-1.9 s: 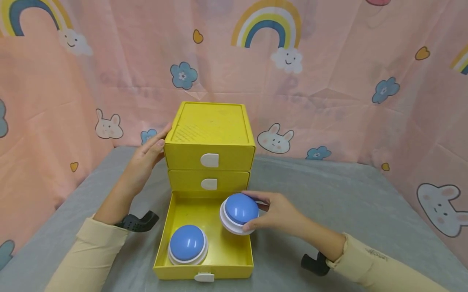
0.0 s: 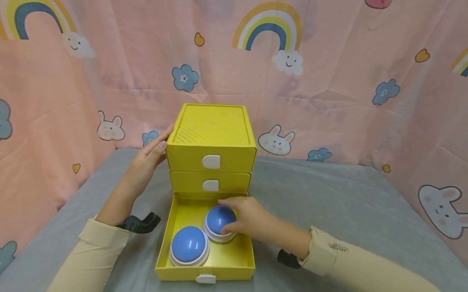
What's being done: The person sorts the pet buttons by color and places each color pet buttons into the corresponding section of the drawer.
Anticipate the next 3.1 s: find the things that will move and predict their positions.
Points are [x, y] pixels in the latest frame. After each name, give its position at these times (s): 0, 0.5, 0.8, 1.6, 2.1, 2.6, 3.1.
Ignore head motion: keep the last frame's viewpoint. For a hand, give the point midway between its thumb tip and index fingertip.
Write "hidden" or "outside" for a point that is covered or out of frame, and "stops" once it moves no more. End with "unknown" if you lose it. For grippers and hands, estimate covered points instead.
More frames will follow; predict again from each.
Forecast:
yellow drawer with white handle: [207, 242] [207, 242] [207, 242] [207, 242] [206, 228] [207, 218] [210, 207]
right hand: [226, 218] [226, 284] outside [213, 280] [215, 253] [218, 229] [221, 208]

